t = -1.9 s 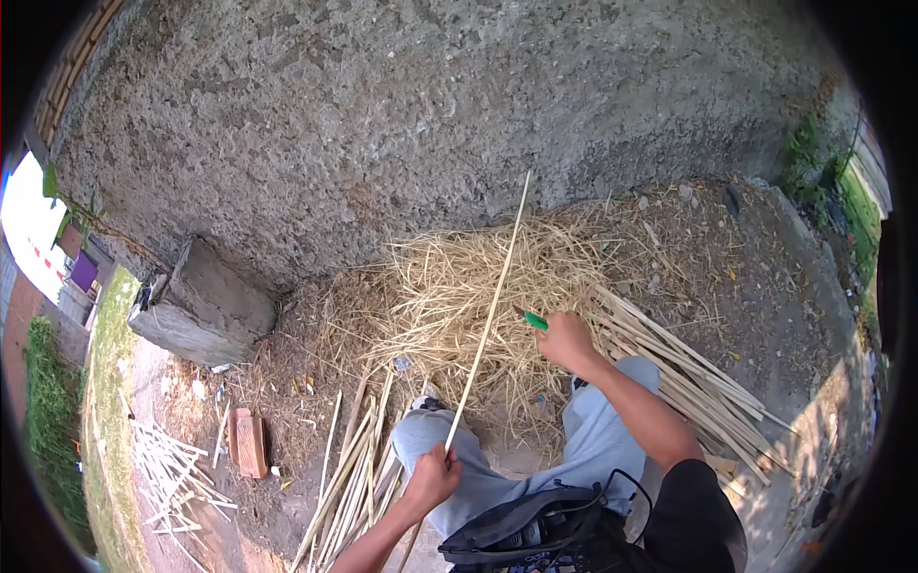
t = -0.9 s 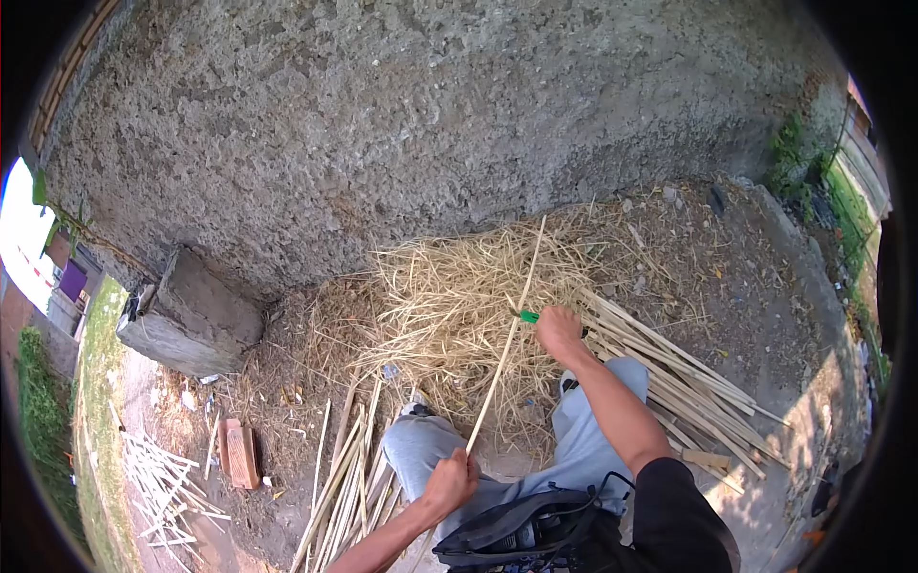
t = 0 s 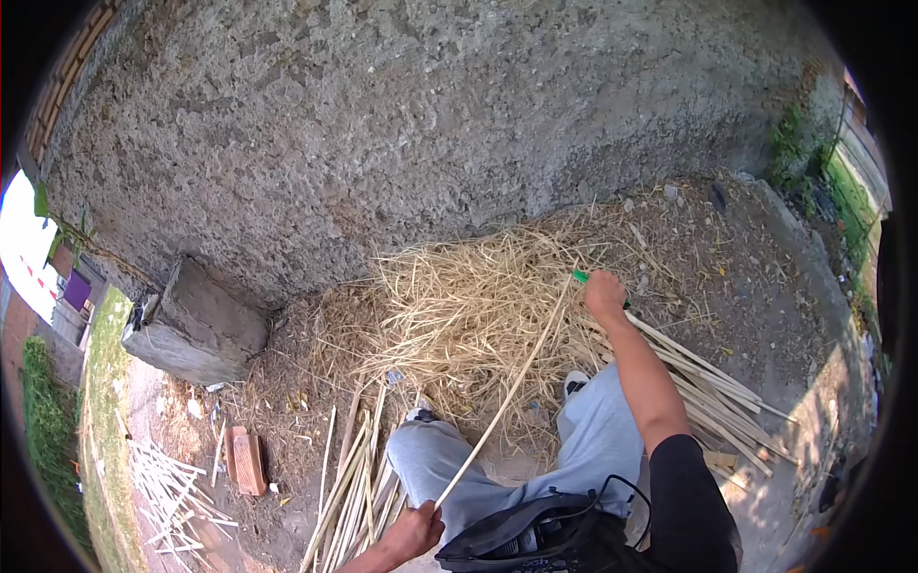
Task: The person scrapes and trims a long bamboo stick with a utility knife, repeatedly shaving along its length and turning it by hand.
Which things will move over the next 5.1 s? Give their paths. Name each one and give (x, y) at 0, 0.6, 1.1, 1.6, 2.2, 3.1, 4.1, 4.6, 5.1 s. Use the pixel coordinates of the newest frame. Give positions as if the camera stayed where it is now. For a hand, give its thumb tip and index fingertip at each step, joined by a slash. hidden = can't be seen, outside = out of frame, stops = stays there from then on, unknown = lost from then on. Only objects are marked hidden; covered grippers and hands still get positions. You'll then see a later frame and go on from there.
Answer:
long bamboo strip: (501, 411) (468, 391) (476, 356) (487, 355) (479, 338) (488, 334) (485, 346) (501, 338) (494, 354)
green utility knife: (584, 278) (564, 306) (562, 325) (569, 308) (590, 302) (588, 300) (593, 306) (609, 304) (601, 287)
left hand: (441, 520)/(433, 514) (439, 504)/(423, 505) (441, 467)/(426, 466) (443, 460)/(430, 459) (427, 366)/(420, 357) (430, 366)/(421, 363) (439, 378)/(423, 361) (398, 407)/(367, 370) (416, 427)/(399, 434)
right hand: (595, 285)/(596, 289) (568, 312)/(577, 310) (557, 330)/(569, 323) (552, 289)/(542, 304) (576, 280)/(571, 282) (571, 278)/(570, 292) (584, 281)/(577, 291) (605, 277)/(595, 285) (591, 264)/(584, 274)

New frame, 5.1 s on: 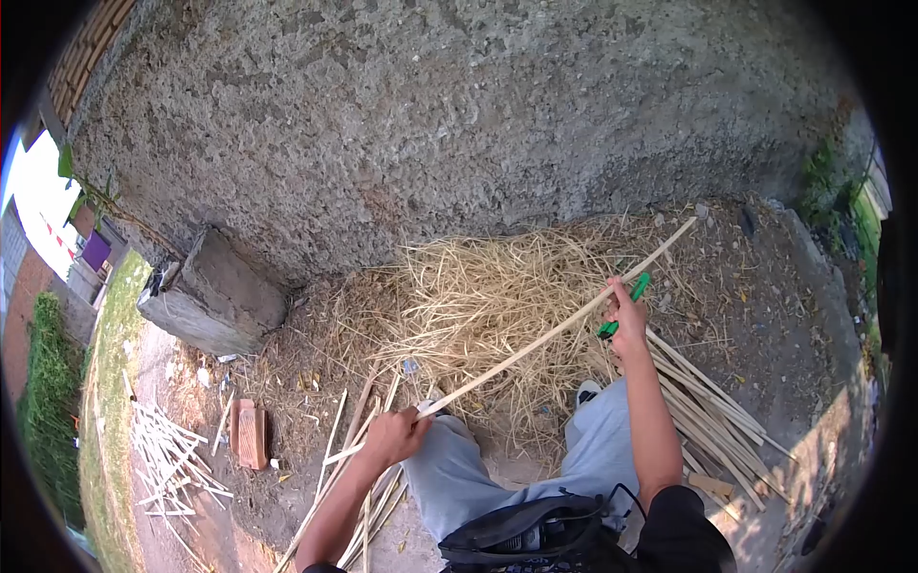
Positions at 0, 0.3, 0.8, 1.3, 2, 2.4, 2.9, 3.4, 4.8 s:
long bamboo strip: (516, 357) (522, 342) (502, 337) (486, 332) (488, 342) (517, 386) (499, 345) (501, 338) (492, 331)
green utility knife: (628, 301) (557, 355) (501, 400) (492, 391) (502, 366) (594, 295) (493, 381) (483, 419) (503, 405)
left hand: (430, 422)/(412, 426) (469, 434)/(454, 449) (476, 430)/(468, 442) (469, 428)/(463, 443) (467, 430)/(460, 443) (458, 490)/(446, 497) (455, 456)/(448, 468) (460, 453)/(451, 463) (449, 448)/(458, 463)
right hand: (621, 278)/(613, 287) (543, 363)/(554, 364) (513, 401)/(510, 395) (506, 388)/(510, 389) (517, 365)/(519, 367) (604, 307)/(606, 306) (497, 395)/(497, 371) (488, 429)/(486, 410) (504, 413)/(504, 397)

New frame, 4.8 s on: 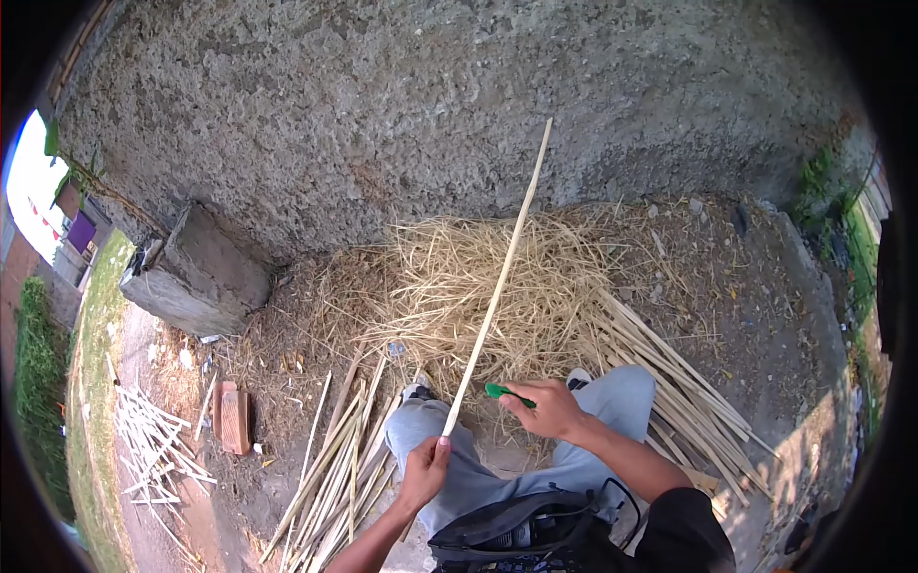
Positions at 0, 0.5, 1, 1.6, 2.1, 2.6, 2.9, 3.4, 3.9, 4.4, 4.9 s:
long bamboo strip: (489, 315) (490, 330) (503, 358) (487, 321) (506, 331) (503, 362) (507, 303) (501, 308) (508, 340) (492, 319) (497, 339)
green utility knife: (502, 393) (485, 404) (563, 317) (478, 408) (510, 365) (546, 335) (488, 407) (496, 385) (572, 278) (536, 332) (536, 314)
left hand: (444, 437)/(451, 453) (449, 437)/(453, 456) (436, 468)/(437, 487) (450, 429)/(458, 450) (446, 452)/(446, 465) (424, 474)/(416, 479) (442, 449)/(444, 463) (436, 461)/(437, 475) (424, 492)/(422, 504) (412, 489)/(413, 500) (417, 511)/(415, 512)
right hand: (503, 402)/(502, 384) (487, 414)/(492, 395) (560, 321)/(563, 317) (482, 418)/(485, 402) (513, 372)/(519, 356) (547, 341)/(545, 331) (491, 417)/(493, 398) (501, 394)/(506, 375) (574, 286)/(581, 278) (537, 333)/(539, 325) (541, 315)/(547, 300)

